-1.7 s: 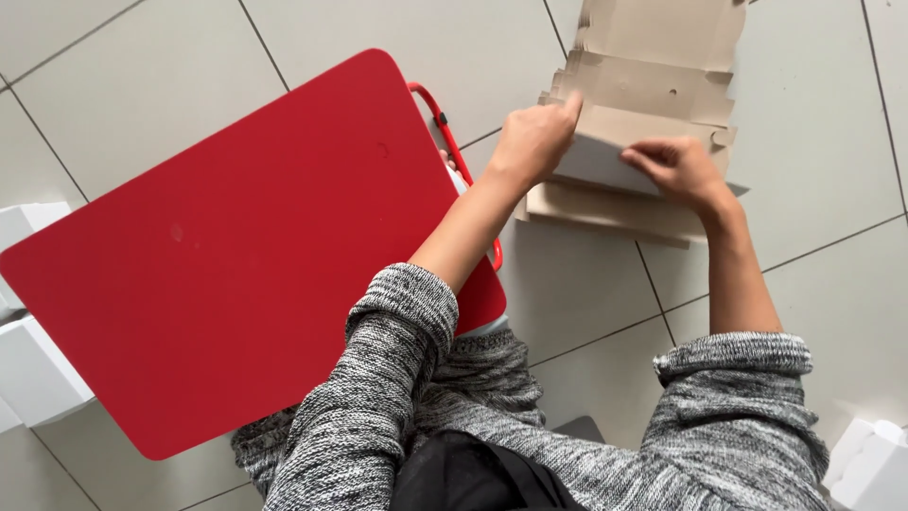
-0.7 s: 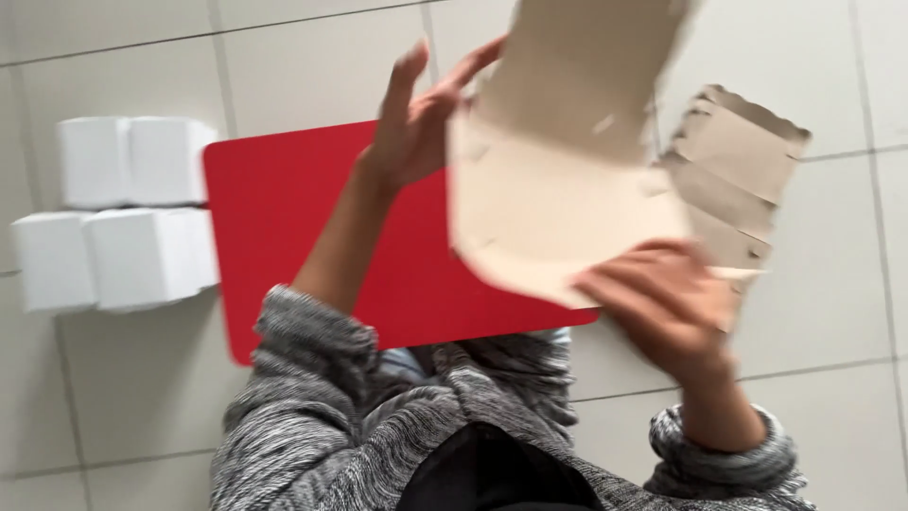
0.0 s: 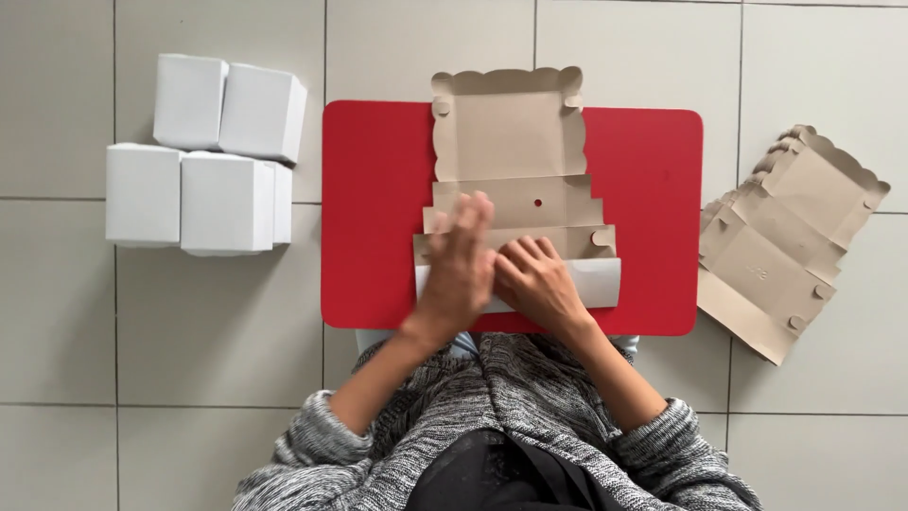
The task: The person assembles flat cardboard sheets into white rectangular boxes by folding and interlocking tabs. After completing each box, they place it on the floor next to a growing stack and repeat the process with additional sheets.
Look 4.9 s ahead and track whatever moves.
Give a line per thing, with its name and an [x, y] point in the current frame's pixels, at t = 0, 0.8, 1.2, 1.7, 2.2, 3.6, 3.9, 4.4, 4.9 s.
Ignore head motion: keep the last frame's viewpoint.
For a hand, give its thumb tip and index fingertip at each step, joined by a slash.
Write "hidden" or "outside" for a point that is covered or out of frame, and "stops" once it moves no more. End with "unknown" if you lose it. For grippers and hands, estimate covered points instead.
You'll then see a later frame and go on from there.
white and brown cardboard box blank: [514, 196] [516, 199] [515, 209] [526, 201] [527, 187] [523, 183] [524, 189] [533, 188] [529, 180]
left hand: [482, 251]/[488, 203] [479, 247]/[473, 205] [441, 328]/[475, 282] [465, 223]/[430, 189] [473, 179]/[458, 133] [477, 191]/[460, 143] [482, 190]/[476, 135] [519, 170]/[511, 122] [494, 110]/[498, 105]
right hand: [490, 271]/[493, 262] [556, 263]/[584, 217] [570, 338]/[571, 276] [619, 215]/[643, 201] [560, 200]/[580, 158] [571, 142]/[609, 95] [557, 144]/[567, 124] [556, 161]/[564, 127] [584, 144]/[601, 76]

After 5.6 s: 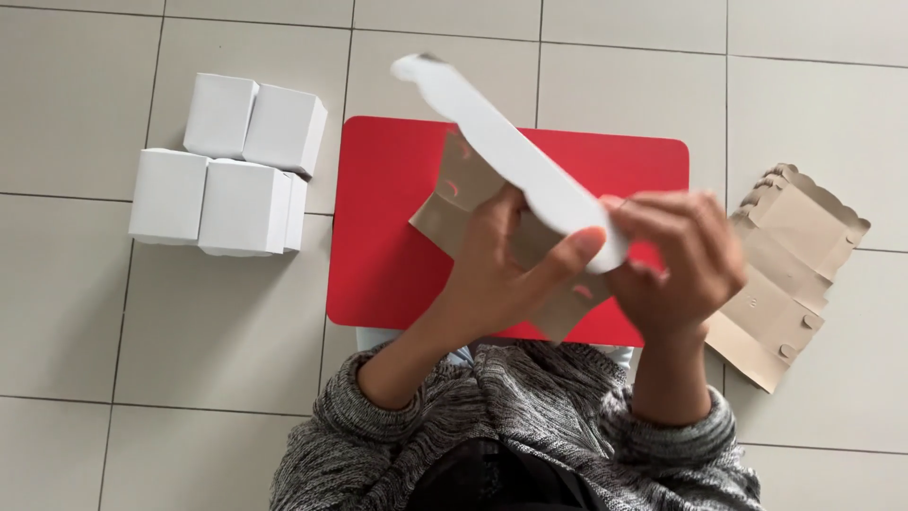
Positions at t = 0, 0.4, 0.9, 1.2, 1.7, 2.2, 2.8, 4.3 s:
white and brown cardboard box blank: [508, 185] [494, 185] [490, 188] [492, 188] [499, 182] [532, 191] [558, 244] [590, 210]
left hand: [592, 235]/[577, 211] [573, 260]/[553, 253] [551, 252]/[558, 242] [552, 252]/[561, 241] [549, 257]/[561, 229] [551, 253]/[560, 252] [451, 247]/[481, 234] [588, 311]/[615, 254]
right hand: [602, 207]/[613, 207] [587, 238]/[603, 245] [572, 242]/[579, 252] [571, 242]/[576, 252] [562, 251]/[574, 252] [602, 241]/[633, 237] [679, 196]/[675, 186] [626, 266]/[632, 271]

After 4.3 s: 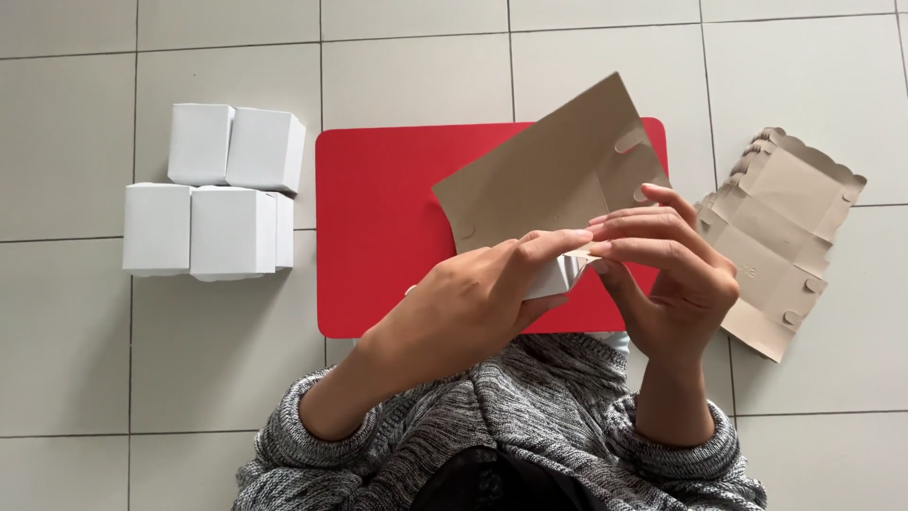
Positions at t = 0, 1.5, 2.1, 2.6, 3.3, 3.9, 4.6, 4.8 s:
white and brown cardboard box blank: [550, 199] [562, 216] [510, 184] [505, 186] [500, 178] [472, 181] [495, 181] [490, 180]
left hand: [560, 301]/[577, 241] [577, 317]/[611, 276] [470, 314]/[481, 256] [536, 286]/[531, 235] [530, 238]/[545, 221] [513, 238]/[508, 242] [521, 250]/[540, 238] [519, 255]/[536, 240]
right hand: [593, 252]/[599, 257] [599, 274]/[595, 276] [470, 322]/[475, 303] [633, 189]/[657, 170] [566, 231]/[589, 200] [562, 267]/[592, 254] [563, 247]/[569, 259] [567, 248]/[578, 261]

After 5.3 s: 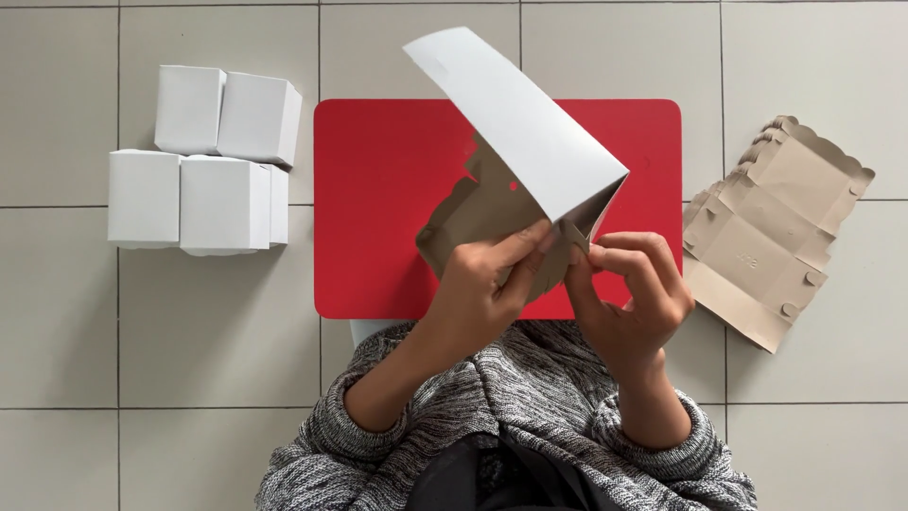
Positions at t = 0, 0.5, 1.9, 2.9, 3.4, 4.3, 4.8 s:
white and brown cardboard box blank: [516, 163] [515, 167] [541, 161] [521, 191] [528, 194] [482, 153] [570, 223]
left hand: [535, 250]/[554, 234] [537, 247]/[553, 235] [590, 294]/[575, 219] [554, 261]/[538, 238] [566, 253]/[561, 233] [548, 235]/[581, 215] [536, 242]/[559, 231]
right hand: [579, 240]/[587, 254] [578, 244]/[592, 256] [584, 216]/[679, 150] [607, 243]/[613, 245] [602, 241]/[608, 247] [744, 241]/[658, 161] [658, 287]/[643, 162]

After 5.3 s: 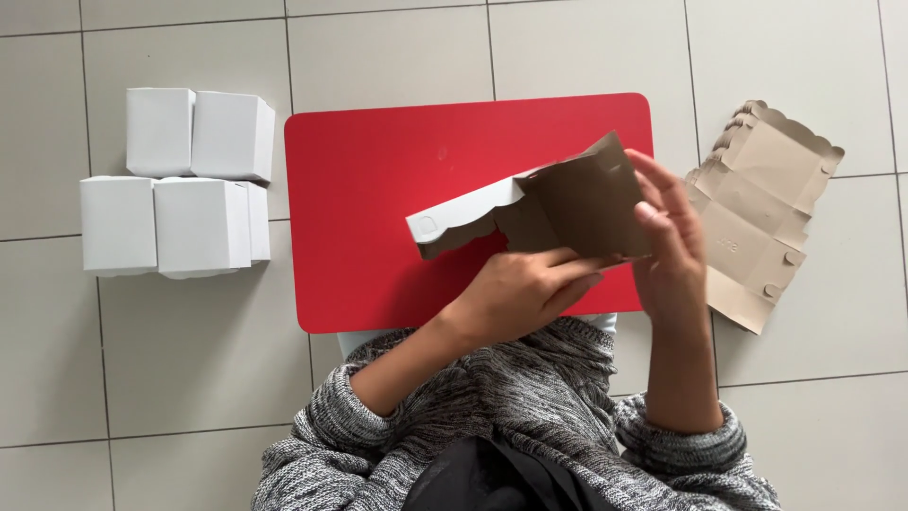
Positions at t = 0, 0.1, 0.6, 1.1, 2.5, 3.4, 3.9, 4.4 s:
white and brown cardboard box blank: [550, 210] [551, 209] [542, 212] [539, 215] [516, 230] [513, 230] [512, 227] [519, 218]
left hand: [599, 281]/[608, 267] [596, 275]/[609, 262] [556, 245]/[549, 284] [484, 156]/[535, 187] [536, 218]/[552, 218] [536, 219]/[549, 224] [533, 225]/[549, 225] [568, 256]/[565, 223]
right hand: [640, 211]/[632, 156] [644, 204]/[637, 152] [636, 220]/[615, 162] [612, 221]/[589, 177] [539, 208]/[552, 200] [549, 206]/[552, 207] [530, 215]/[531, 203] [529, 223]/[528, 178]

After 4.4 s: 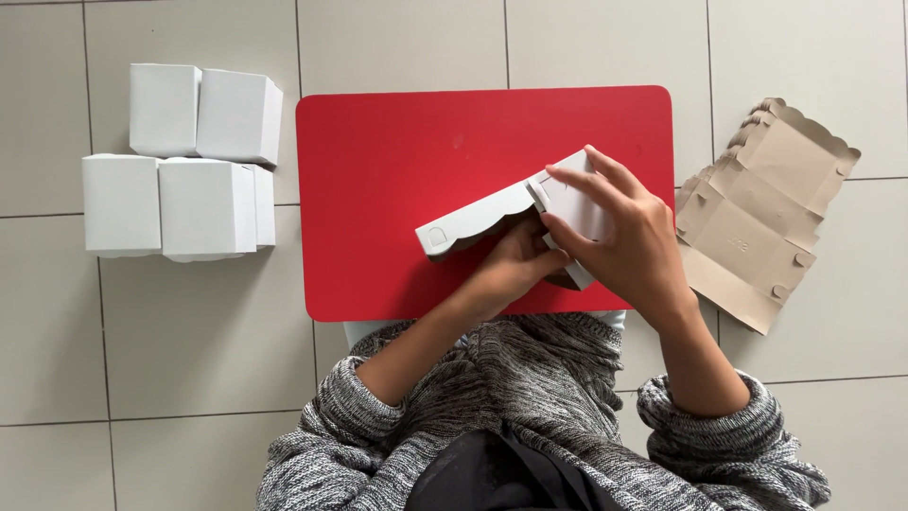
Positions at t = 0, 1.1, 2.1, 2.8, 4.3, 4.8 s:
white and brown cardboard box blank: [536, 213] [527, 188] [523, 180] [523, 171] [549, 176] [528, 166]
left hand: [584, 253]/[581, 219] [566, 222]/[560, 194] [560, 218]/[557, 191] [543, 217]/[560, 191] [510, 220]/[532, 209] [532, 245]/[516, 133]
right hand: [548, 218]/[550, 173] [583, 217]/[590, 217] [573, 222]/[576, 223] [558, 226]/[566, 192] [556, 263]/[551, 206] [580, 232]/[614, 146]

